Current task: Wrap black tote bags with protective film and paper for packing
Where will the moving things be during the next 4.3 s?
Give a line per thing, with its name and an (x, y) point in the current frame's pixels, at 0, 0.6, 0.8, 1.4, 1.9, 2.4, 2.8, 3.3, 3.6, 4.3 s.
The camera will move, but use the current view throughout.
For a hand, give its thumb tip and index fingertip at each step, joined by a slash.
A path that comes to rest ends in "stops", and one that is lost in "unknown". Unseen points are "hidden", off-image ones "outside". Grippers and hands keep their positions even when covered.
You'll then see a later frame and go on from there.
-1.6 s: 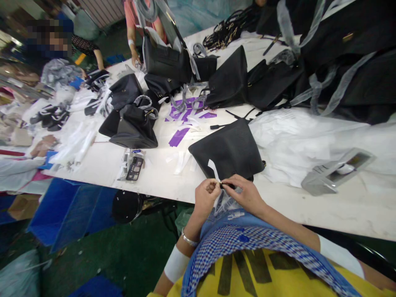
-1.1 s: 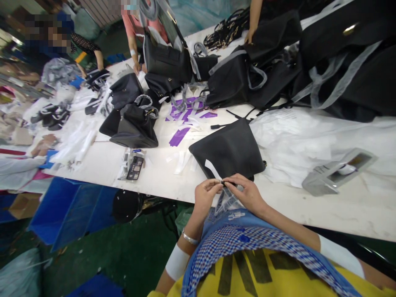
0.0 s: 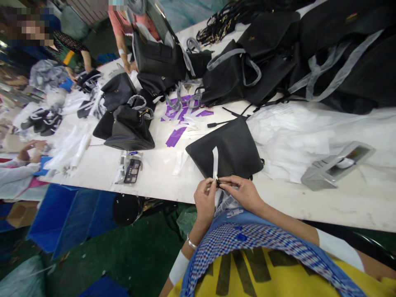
white protective wrapping strip: (215, 163) (208, 165) (209, 165) (203, 169) (207, 166) (222, 162) (212, 161) (201, 164) (201, 166) (204, 172)
right hand: (222, 185)/(219, 180) (221, 177)/(216, 177) (219, 179)/(214, 181) (217, 184)/(214, 186) (218, 181)/(214, 183) (220, 183)/(217, 183) (218, 186)/(214, 181) (220, 182)/(218, 179) (220, 181)/(215, 173) (221, 182)/(217, 178)

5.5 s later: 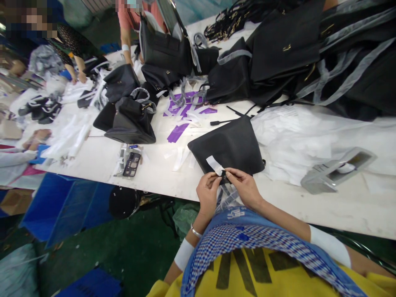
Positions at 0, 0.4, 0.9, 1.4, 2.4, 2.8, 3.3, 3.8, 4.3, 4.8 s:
black tote bag with wrapped handles: (228, 148) (228, 148) (228, 149) (227, 149) (228, 150) (231, 150) (240, 147) (233, 150) (224, 154) (226, 153)
white protective wrapping strip: (215, 166) (214, 166) (217, 166) (208, 171) (214, 167) (212, 176) (218, 176) (215, 186) (207, 186) (213, 182)
left hand: (220, 178)/(216, 173) (219, 178)/(220, 177) (215, 178)/(218, 181) (221, 184)/(221, 190) (215, 183)/(217, 181) (216, 184)/(218, 185) (222, 183)/(224, 180) (216, 187)/(218, 185) (208, 185)/(210, 186) (214, 181)/(216, 184)
right hand: (227, 174)/(223, 170) (226, 174)/(223, 170) (225, 177)/(222, 173) (223, 180)/(221, 172) (224, 183)/(220, 178) (224, 183)/(220, 178) (229, 177)/(225, 176) (223, 184)/(216, 173) (213, 183)/(210, 180) (219, 183)/(216, 178)

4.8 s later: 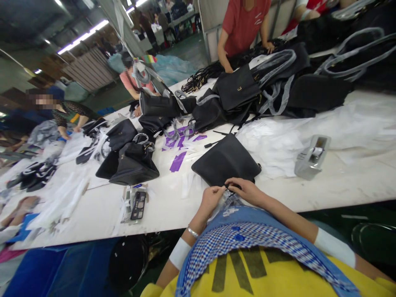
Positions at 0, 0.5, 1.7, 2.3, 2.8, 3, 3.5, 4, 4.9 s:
black tote bag with wrapped handles: (226, 162) (224, 163) (211, 168) (213, 168) (215, 169) (214, 170) (216, 169) stops
white protective wrapping strip: (224, 189) (213, 196) (194, 185) (199, 197) (195, 209) (197, 216) (193, 232) (194, 231) (199, 229)
left hand: (225, 187)/(228, 191) (208, 200)/(208, 207) (184, 183)/(184, 181) (198, 198)/(200, 200) (197, 208)/(200, 212) (200, 213)/(203, 218) (200, 221)/(201, 220) (201, 222)/(201, 220) (207, 218)/(208, 216)
right hand: (230, 187)/(225, 185) (226, 189)/(224, 189) (205, 194)/(207, 197) (210, 202)/(211, 203) (214, 206)/(215, 209) (211, 208)/(212, 210) (214, 207)/(216, 206) (214, 207)/(216, 206) (216, 205)/(217, 207)

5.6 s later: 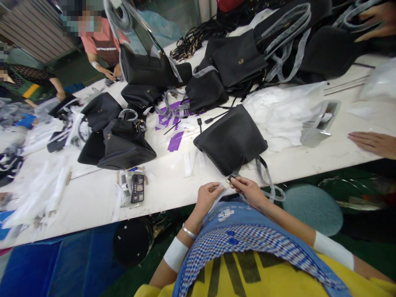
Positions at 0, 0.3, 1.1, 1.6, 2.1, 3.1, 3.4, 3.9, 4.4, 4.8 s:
white protective wrapping strip: (220, 195) (220, 192) (221, 189) (221, 190) (223, 189) (223, 186) (226, 181) (235, 169) (231, 172) (228, 170)
left hand: (224, 188)/(223, 185) (225, 187)/(224, 184) (225, 183)/(224, 180) (226, 184)/(224, 181) (226, 184)/(225, 181) (229, 178)/(228, 177) (232, 172)/(231, 173) (236, 157)/(236, 161) (220, 187)/(221, 192) (215, 188)/(217, 193)
right hand: (232, 180)/(229, 182) (232, 179)/(230, 180) (231, 175)/(231, 179) (231, 176)/(230, 179) (232, 176)/(233, 181) (233, 171)/(232, 173) (239, 162)/(235, 166) (230, 169)/(229, 168) (233, 161)/(231, 163) (221, 175)/(220, 180)

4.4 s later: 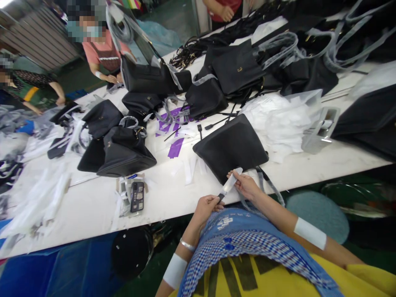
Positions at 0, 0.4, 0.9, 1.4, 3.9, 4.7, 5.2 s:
black tote bag with wrapped handles: (232, 148) (229, 149) (229, 148) (229, 149) (214, 171) (214, 164) (215, 166)
left hand: (222, 197)/(222, 202) (217, 199)/(218, 203) (206, 191)/(205, 193) (212, 192)/(211, 195) (188, 162)/(190, 164) (198, 144)/(201, 144) (209, 136)/(209, 137)
right hand: (234, 169)/(232, 172) (222, 185)/(221, 189) (278, 154)/(283, 152) (284, 161)/(286, 158) (232, 138)/(233, 141) (208, 123)/(207, 124) (218, 126)/(218, 130)

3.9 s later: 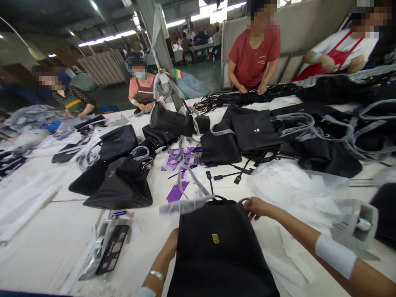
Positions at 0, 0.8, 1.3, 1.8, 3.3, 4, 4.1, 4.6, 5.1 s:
black tote bag with wrapped handles: (218, 252) (218, 235) (219, 235) (216, 248) (215, 281) (211, 283) stops
left hand: (188, 226)/(190, 227) (204, 201)/(207, 200) (218, 192)/(217, 192) unknown
right hand: (244, 207)/(246, 212) (219, 176)/(217, 177) (229, 185)/(229, 188) (227, 201)/(227, 204) (210, 227)/(207, 223) (214, 226)/(212, 220) (213, 227)/(211, 221) stops

